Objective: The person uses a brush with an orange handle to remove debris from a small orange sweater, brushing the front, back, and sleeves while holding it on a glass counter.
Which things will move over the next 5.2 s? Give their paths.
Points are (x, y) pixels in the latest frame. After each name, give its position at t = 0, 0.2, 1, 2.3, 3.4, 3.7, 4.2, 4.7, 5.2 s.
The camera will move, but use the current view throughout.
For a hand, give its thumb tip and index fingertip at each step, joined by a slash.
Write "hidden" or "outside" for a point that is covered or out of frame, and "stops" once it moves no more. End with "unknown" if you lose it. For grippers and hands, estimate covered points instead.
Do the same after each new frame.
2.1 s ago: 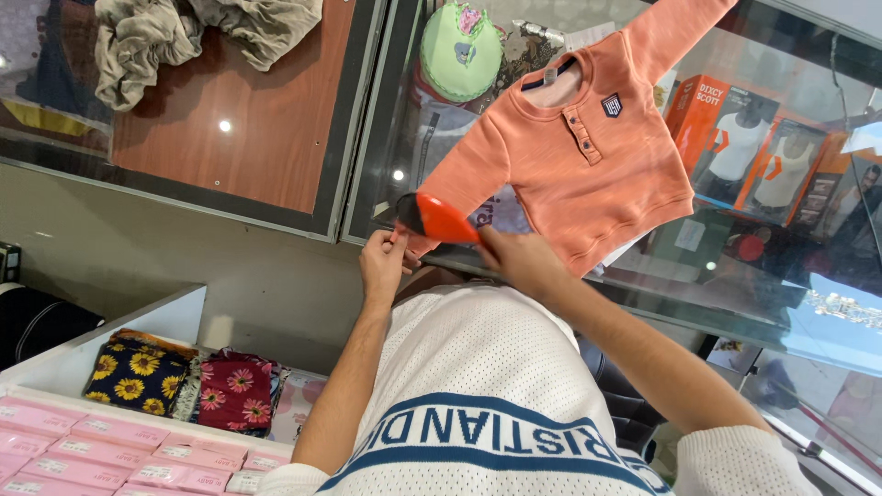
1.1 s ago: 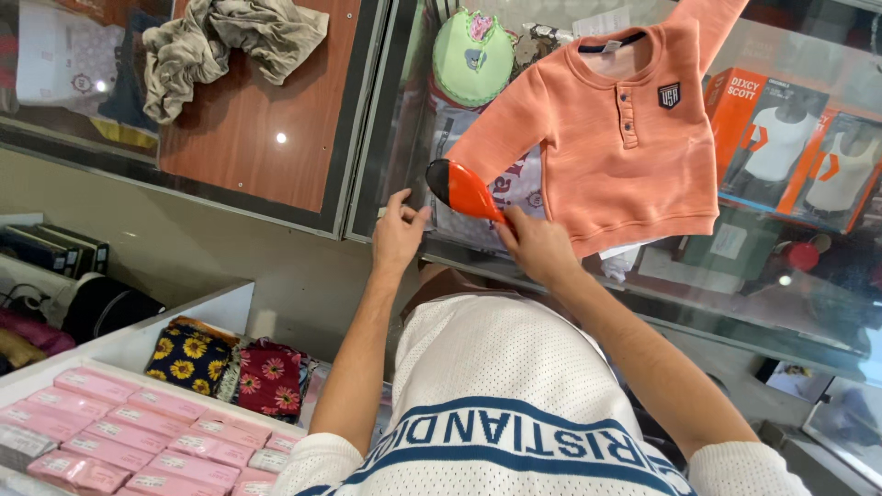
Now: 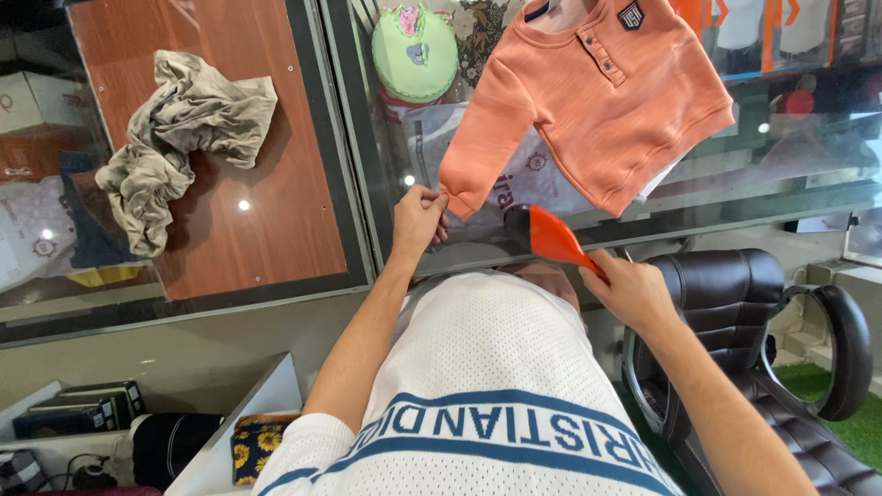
orange and black brush: (551, 237) (487, 214) (691, 155) (743, 219) (625, 107) (719, 107) outside outside (678, 26)
small orange sweater: (617, 99) (625, 96) (611, 118) (611, 158) (600, 158) (604, 159) (603, 158) (612, 145) (598, 157)
left hand: (445, 198)/(442, 201) (447, 199)/(443, 202) (497, 166)/(499, 123) (535, 242)/(537, 206) (514, 165)/(514, 128) (519, 166)/(517, 126) (517, 157)/(520, 119) (517, 153)/(521, 110) (508, 137)/(504, 104)
right hand: (577, 271)/(587, 264) (527, 251)/(539, 242) (664, 205)/(661, 208) (710, 255)/(694, 267) (633, 151)/(622, 167) (703, 154)/(684, 169) (625, 17)/(633, 28) (639, 4)/(643, 22) (684, 80)/(705, 55)

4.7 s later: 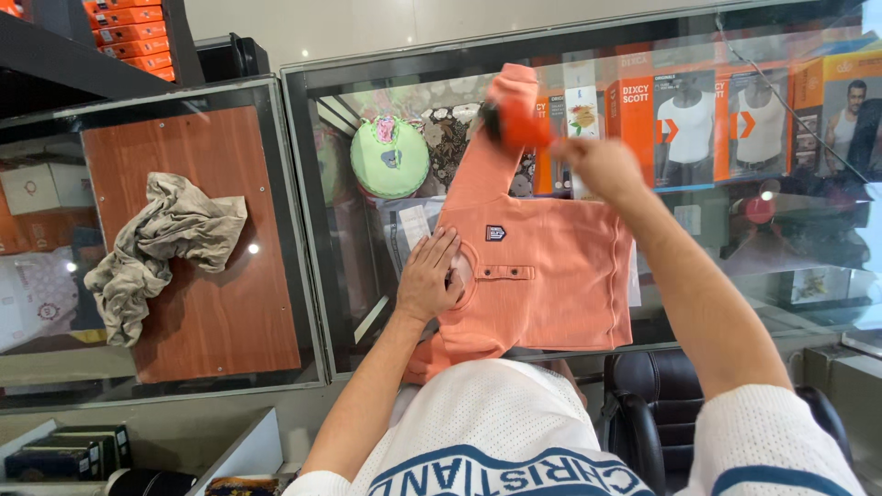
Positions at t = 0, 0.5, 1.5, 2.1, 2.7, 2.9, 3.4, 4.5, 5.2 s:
orange and black brush: (518, 125) (601, 174) (660, 216) (518, 293) (665, 285) (510, 279) (493, 288) (444, 245) (564, 113)
small orange sweater: (540, 274) (537, 279) (546, 201) (525, 212) (524, 208) (525, 207) (527, 205) (520, 199) (519, 218)
left hand: (459, 271)/(462, 234) (448, 259)/(445, 230) (416, 294)/(425, 292) (468, 319)/(457, 282) (473, 310)/(460, 270) (477, 312)/(460, 265) (476, 316)/(458, 265) (460, 302)/(441, 263) (460, 302)/(442, 263)
right hand: (564, 155)/(572, 165) (607, 221)/(629, 197) (652, 283)/(668, 271) (527, 341)/(525, 338) (651, 329)/(639, 327) (531, 323)/(536, 316) (523, 328)/(527, 325) (490, 240)/(494, 236) (557, 160)/(566, 165)

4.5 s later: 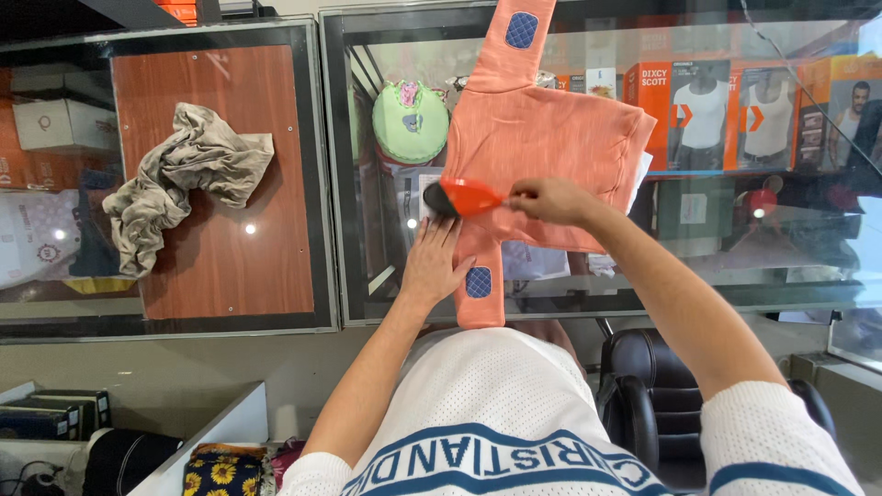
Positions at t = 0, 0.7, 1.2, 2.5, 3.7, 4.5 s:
orange and black brush: (467, 198) (596, 70) (697, 140) (543, 200) (569, 229) (587, 8)
small orange sweater: (544, 158) (542, 176) (560, 167) (554, 164) (529, 216) (541, 256)
left hand: (477, 259)/(462, 218) (478, 259)/(463, 218) (498, 211)/(486, 158) (494, 208)/(485, 153) (496, 286)/(508, 231) (498, 247)/(481, 199)
right hand: (514, 193)/(517, 193) (586, 115)/(592, 124) (672, 186)/(668, 193) (568, 257)/(568, 251) (592, 272)/(593, 285) (604, 62)/(609, 67)

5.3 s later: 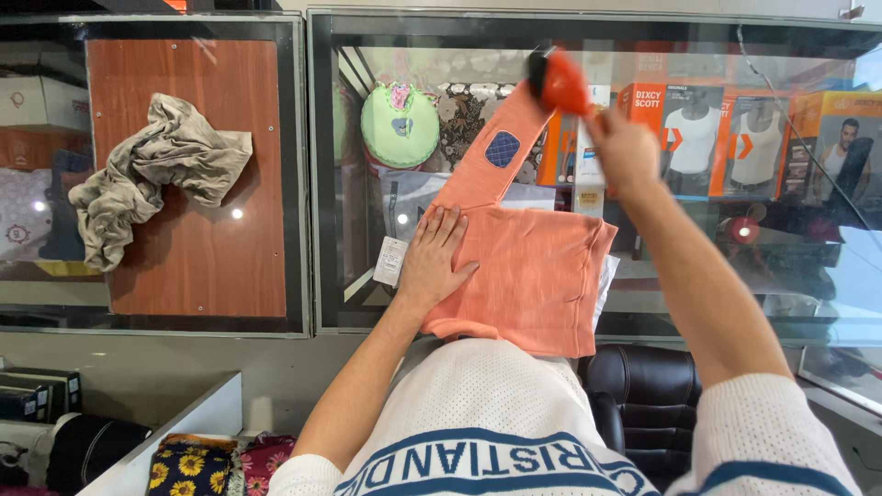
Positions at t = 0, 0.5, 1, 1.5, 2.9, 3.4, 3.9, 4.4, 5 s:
orange and black brush: (562, 84) (548, 109) (608, 68) (559, 282) (600, 242) (682, 248) (732, 299) (644, 267) (593, 209)
small orange sweater: (521, 276) (523, 280) (516, 281) (503, 280) (402, 208) (401, 201) (402, 200) (406, 207) (406, 211)
left hand: (478, 268)/(466, 218) (481, 267)/(469, 217) (478, 268)/(466, 218) (480, 237)/(485, 194) (441, 309)/(434, 252) (445, 299)/(445, 258) (444, 298)/(444, 255) (408, 296)/(408, 261) (267, 267)/(233, 259)
right hand: (571, 130)/(585, 139) (561, 146)/(567, 156) (600, 120)/(615, 129) (554, 326)/(575, 321) (590, 287)/(595, 295) (652, 288)/(649, 293) (690, 327)/(684, 334) (622, 306)/(617, 310) (556, 255)/(577, 260)

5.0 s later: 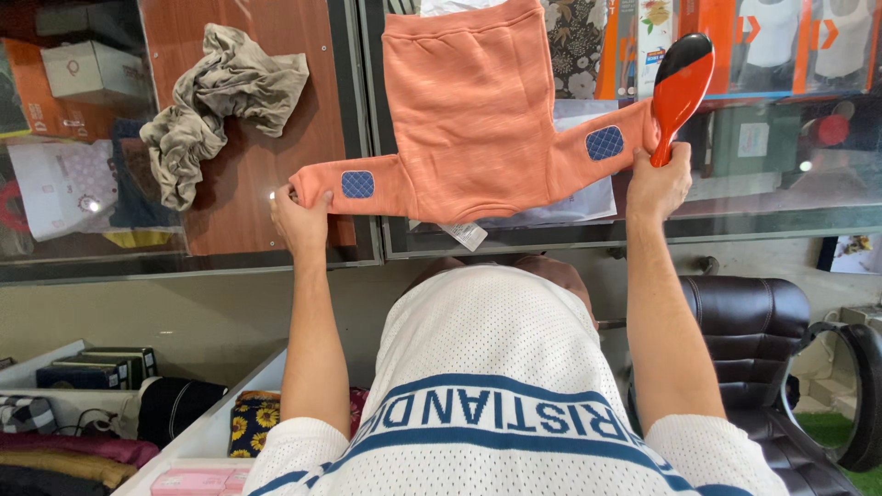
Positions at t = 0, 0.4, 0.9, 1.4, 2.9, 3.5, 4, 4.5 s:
orange and black brush: (681, 88) (633, 95) (600, 141) (484, 190) (660, 183) (640, 233) (668, 221) (501, 175)
small orange sweater: (471, 117) (470, 120) (466, 111) (468, 112) (484, 94) (498, 87) (510, 122) (522, 139)
left hand: (332, 195)/(298, 189) (325, 181)/(297, 176) (486, 194)/(462, 154) (434, 204)/(432, 167) (488, 218)/(498, 156) (456, 36)/(418, 0) (505, 185)/(512, 162) (487, 192)/(463, 141)
right hand: (636, 150)/(661, 152) (577, 170)/(594, 173) (570, 204)/(581, 205) (504, 241)/(507, 239) (635, 226)/(629, 243) (637, 281)/(625, 300) (666, 267)/(649, 284) (540, 209)/(549, 209)

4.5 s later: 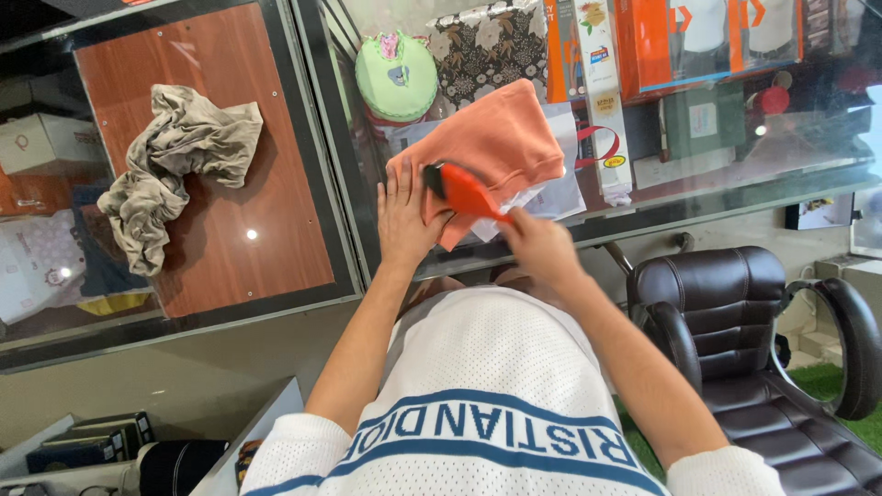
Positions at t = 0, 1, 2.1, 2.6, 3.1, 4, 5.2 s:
orange and black brush: (464, 192) (507, 204) (614, 15) (451, 201) (483, 162) (524, 196) (458, 167)
left hand: (454, 209)/(422, 164) (448, 211)/(419, 163) (452, 212)/(435, 211) (471, 224)/(429, 176) (468, 226)/(429, 172) (440, 229)/(425, 187) (468, 230)/(436, 172)
right hand: (506, 220)/(515, 217) (542, 240)/(545, 235) (559, 126)/(580, 97) (493, 226)/(495, 234) (532, 194)/(533, 213) (551, 236)/(548, 249) (505, 183)/(517, 202)

